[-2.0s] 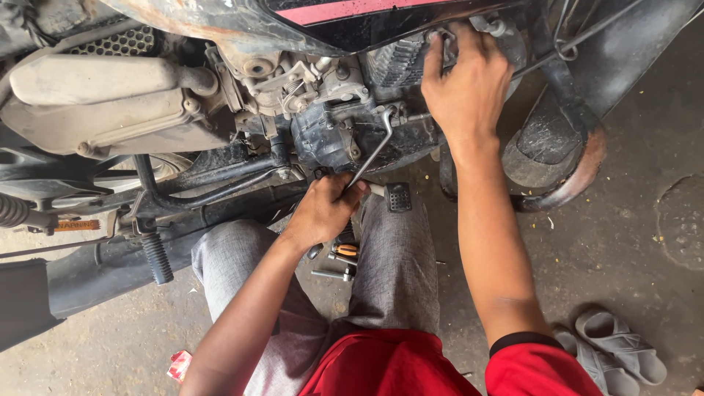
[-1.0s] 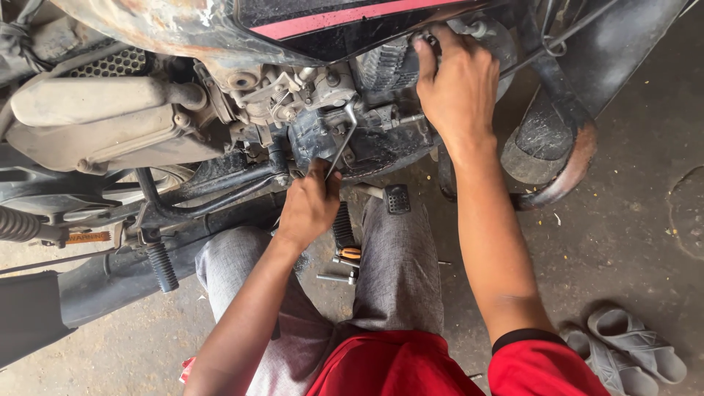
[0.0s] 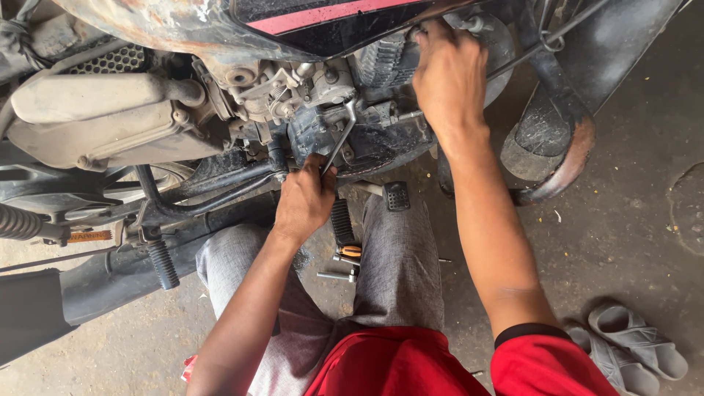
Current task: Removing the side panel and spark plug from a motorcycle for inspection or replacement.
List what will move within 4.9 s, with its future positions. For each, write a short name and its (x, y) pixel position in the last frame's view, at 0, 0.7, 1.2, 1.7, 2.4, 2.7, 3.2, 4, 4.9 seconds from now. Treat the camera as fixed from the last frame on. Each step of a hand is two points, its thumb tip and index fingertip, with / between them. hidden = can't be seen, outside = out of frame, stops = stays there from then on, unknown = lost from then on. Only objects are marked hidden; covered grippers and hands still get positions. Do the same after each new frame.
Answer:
metal offset ring wrench: (337, 147) (347, 148) (355, 113) (352, 117) (352, 117) (352, 117) (352, 117) (352, 117) (358, 110)
spark plug: (418, 33) (420, 39) (424, 98) (396, 151) (376, 161) (384, 180) (393, 161) (403, 148) (404, 90)
grey spark plug cap with lead: hidden hidden hidden hidden (414, 124) (417, 124) (415, 122) (429, 116) (426, 69)
left hand: (331, 169)/(325, 165) (339, 166)/(333, 162) (340, 133)/(344, 109) (403, 164)/(401, 143) (384, 172)/(371, 152) (395, 193)/(377, 172) (397, 177)/(381, 157) (415, 165)/(397, 138) (343, 118)/(335, 117)
right hand: (421, 37)/(425, 24) (428, 50)/(428, 32) (437, 107)/(440, 92) (416, 157)/(416, 143) (438, 99)/(418, 97) (443, 97)/(413, 104) (438, 98)/(417, 111) (439, 100)/(426, 99) (390, 181)/(390, 174)

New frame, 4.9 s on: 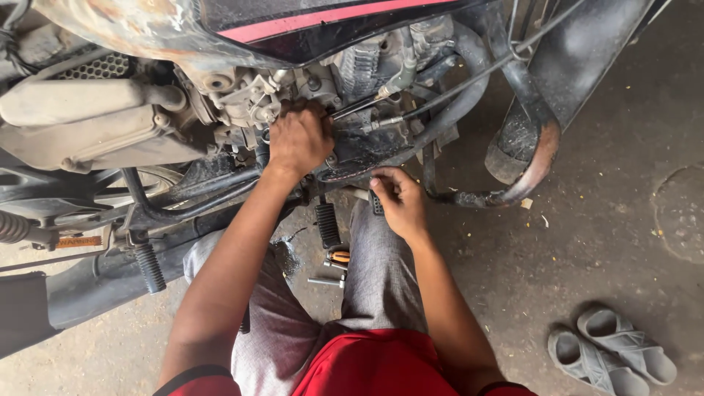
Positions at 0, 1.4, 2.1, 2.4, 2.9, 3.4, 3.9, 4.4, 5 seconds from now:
metal offset ring wrench: (341, 112) (449, 257) hidden hidden hidden hidden hidden hidden hidden
spark plug: (385, 92) hidden (388, 151) (412, 145) (363, 231) (466, 268) (465, 278) stops
grey spark plug cap with lead: (405, 73) hidden (409, 95) (422, 97) (433, 80) (395, 83) (392, 104) (402, 113) (409, 108)
left hand: (326, 120)/(319, 119) (361, 186)/(353, 169) (419, 118)/(402, 129) (430, 113)/(423, 129) (449, 90)/(428, 106) (414, 103)/(403, 94) (411, 56)/(419, 65) (408, 55)/(414, 77) (410, 54)/(419, 76)
right hand: (372, 180)/(373, 174) (441, 250)/(437, 253) (413, 227)/(415, 231) (424, 148)/(395, 156) (364, 234)/(363, 229) (461, 266)/(470, 267) (436, 112)/(389, 102) (432, 112)/(401, 117) (436, 113)/(406, 105)

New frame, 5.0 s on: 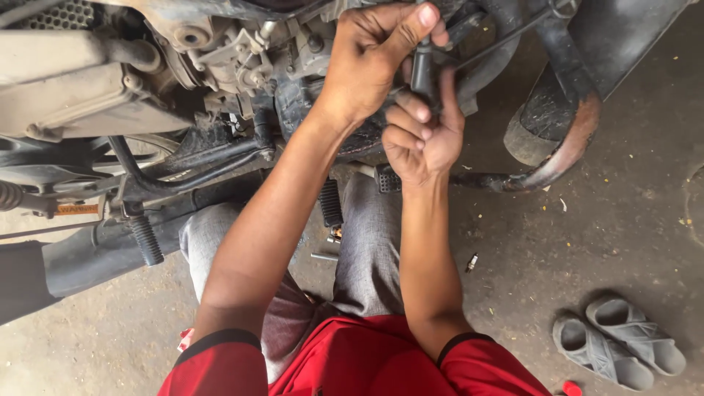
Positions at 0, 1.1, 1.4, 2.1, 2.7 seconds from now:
grey spark plug cap with lead: (424, 79) (420, 93) (421, 91) (418, 85) (408, 87)
right hand: (453, 86)/(420, 76) (397, 106)/(411, 89) (445, 102)/(409, 86) (422, 101)/(423, 84) (433, 87)/(409, 78)

